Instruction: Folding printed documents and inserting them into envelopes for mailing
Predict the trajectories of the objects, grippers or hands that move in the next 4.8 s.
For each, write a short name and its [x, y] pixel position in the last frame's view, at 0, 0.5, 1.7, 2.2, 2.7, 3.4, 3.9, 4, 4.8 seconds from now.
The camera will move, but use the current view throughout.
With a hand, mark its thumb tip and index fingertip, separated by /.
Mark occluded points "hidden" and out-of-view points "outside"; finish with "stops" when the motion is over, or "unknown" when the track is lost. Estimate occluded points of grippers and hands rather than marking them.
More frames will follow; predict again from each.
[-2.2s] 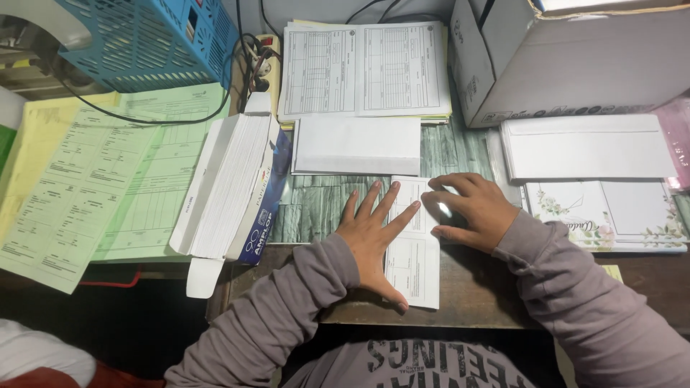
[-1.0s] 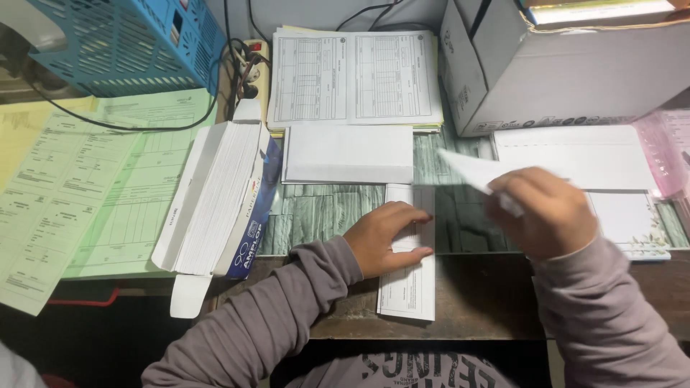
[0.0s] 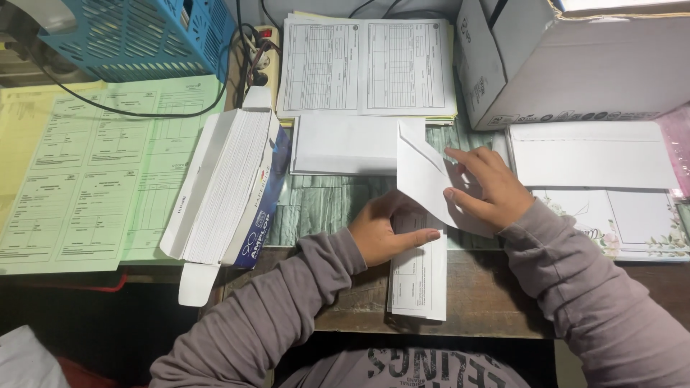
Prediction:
white envelope with patterned flap: [433, 181] [427, 191] [453, 193] [401, 192] [411, 196] [405, 191] [411, 196] [413, 194] [393, 180]
left hand: [444, 228]/[428, 204] [440, 226]/[421, 225] [414, 303]/[426, 214] [361, 175]/[370, 154] [395, 204]/[402, 184] [394, 201]/[361, 139] [410, 231]/[375, 143] [409, 231]/[376, 143] [378, 201]/[353, 136]
right hand: [448, 193]/[447, 155] [455, 185]/[454, 158] [475, 204]/[463, 196] [428, 226]/[422, 182] [416, 221]/[420, 185] [415, 223]/[409, 214] [420, 217]/[408, 214] [423, 212]/[410, 210] [430, 214]/[430, 180]

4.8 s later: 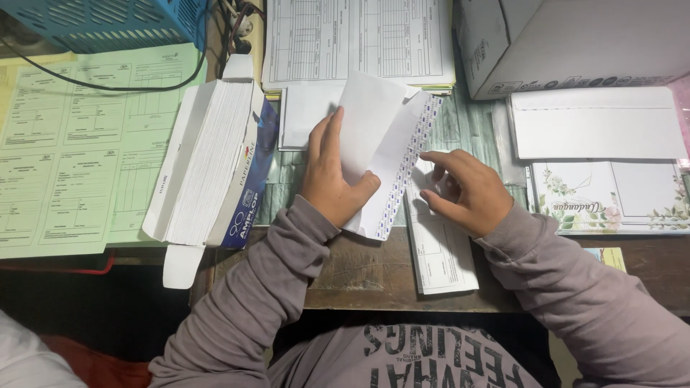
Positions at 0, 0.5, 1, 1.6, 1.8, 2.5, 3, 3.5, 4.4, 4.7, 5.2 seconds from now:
folded white printed form: [440, 228] [435, 239] [459, 205] [390, 186] [402, 174] [404, 196] [413, 191] [432, 156] [431, 148] [440, 142] [425, 147]
white envelope with patterned flap: [383, 154] [375, 148] [370, 153] [391, 113] [359, 152] [363, 130] [360, 145] stops
left hand: [369, 178]/[342, 108] [366, 174]/[332, 107] [369, 170]/[326, 111] [351, 146]/[334, 122] [383, 170]/[330, 111] [365, 147]/[349, 115] [376, 182]/[365, 146] [370, 166]/[323, 102] [379, 163]/[324, 104] stops
right hand: [424, 190]/[425, 154] [430, 221]/[432, 151] [491, 181]/[479, 149] [444, 212]/[432, 213] [454, 226]/[413, 200] [419, 187]/[404, 169] [395, 209]/[410, 163] [436, 170]/[484, 93] [423, 184]/[451, 129] [426, 173]/[450, 121] [423, 178]/[460, 115]

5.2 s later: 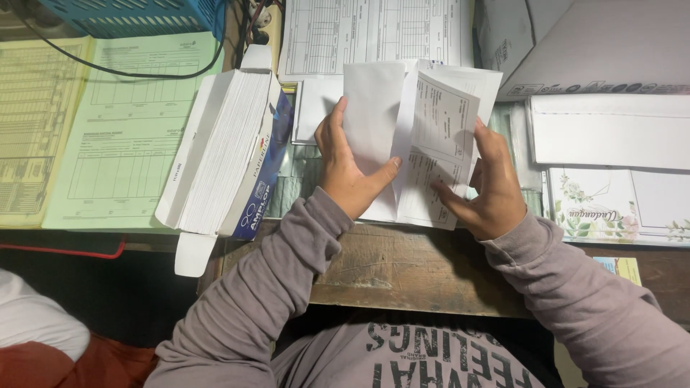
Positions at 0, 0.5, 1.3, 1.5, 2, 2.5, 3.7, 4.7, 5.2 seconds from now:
folded white printed form: [444, 148] [440, 148] [447, 156] [447, 160] [443, 168] hidden hidden hidden hidden
white envelope with patterned flap: [377, 140] [378, 142] [390, 142] [407, 153] [403, 164] [403, 158] [404, 174] [431, 159] [373, 109]
left hand: [395, 164]/[344, 101] [402, 166]/[349, 100] [414, 178]/[352, 94] [419, 180]/[354, 100] [394, 160]/[386, 130] [394, 153]/[381, 123] [405, 169]/[389, 138] [386, 192]/[398, 177] [329, 138]/[335, 132]
right hand: [438, 179]/[482, 117] [446, 173]/[452, 135] [443, 183]/[461, 119] [441, 186]/[452, 130] [437, 185]/[445, 133] [441, 185]/[443, 149] [475, 159]/[465, 127] [460, 158]/[452, 160] [409, 134]/[402, 134]

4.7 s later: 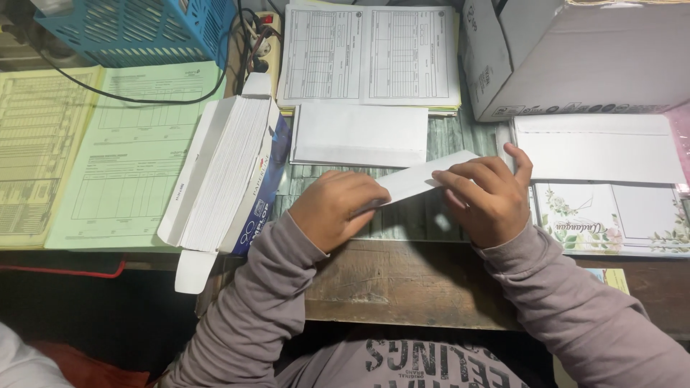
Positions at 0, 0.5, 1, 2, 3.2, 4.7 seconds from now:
white envelope with patterned flap: [420, 178] [366, 132] stops
white printed sheet with two tables: [369, 55] [369, 55] [369, 55] [356, 46] [418, 239] [414, 244]
left hand: [379, 210]/[390, 195] [325, 159]/[330, 154] [359, 172]/[360, 147] [359, 173]/[360, 148] [337, 166]/[313, 117] [406, 277]/[416, 222]
right hand: [448, 177]/[440, 179] [400, 155]/[393, 155] [426, 121]/[413, 109] [433, 84]/[429, 77] [517, 196]/[535, 121] [460, 209]/[478, 180]

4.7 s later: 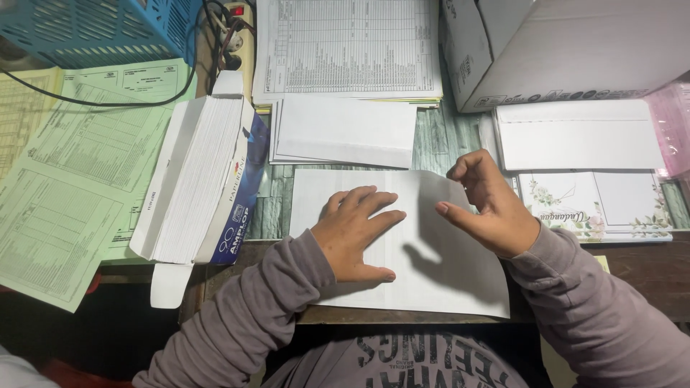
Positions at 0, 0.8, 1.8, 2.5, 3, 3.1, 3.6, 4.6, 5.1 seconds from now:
white printed sheet with two tables: [399, 242] [398, 242] [369, 241] [368, 239] [370, 240] [370, 240] [368, 240] [389, 234] [435, 212]
left hand: [392, 276]/[401, 219] [391, 274]/[399, 219] [403, 265]/[399, 195] [402, 288]/[397, 193] [401, 293]/[397, 189] [401, 293]/[396, 189] [400, 294]/[396, 189] [408, 258]/[393, 163] [325, 192]/[335, 156]
right hand: [445, 204]/[461, 173] [455, 194]/[476, 165] [415, 238]/[415, 209] [426, 306]/[420, 229] [435, 281]/[427, 205] [430, 251]/[430, 181] [459, 383]/[429, 302] [449, 232]/[451, 189] [507, 243]/[523, 252]

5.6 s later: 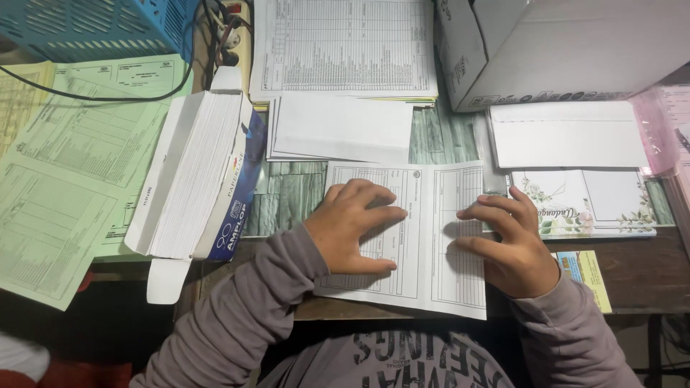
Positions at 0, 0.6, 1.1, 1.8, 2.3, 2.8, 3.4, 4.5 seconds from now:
white printed sheet with two tables: [404, 237] [399, 246] [388, 245] [385, 243] [381, 243] [383, 243] [382, 242] [443, 218]
left hand: [393, 267]/[400, 218] [399, 277]/[412, 226] [366, 210]/[386, 165] [385, 251]/[395, 188] [397, 272]/[391, 189] [392, 310]/[389, 192] [386, 311]/[392, 189] [339, 169]/[338, 162]
right hand: [461, 247]/[457, 245] [472, 262]/[430, 240] [414, 278]/[391, 234] [404, 283]/[395, 223] [398, 289]/[394, 222] [406, 253]/[407, 182] [456, 344]/[426, 298] [467, 240]/[472, 204]

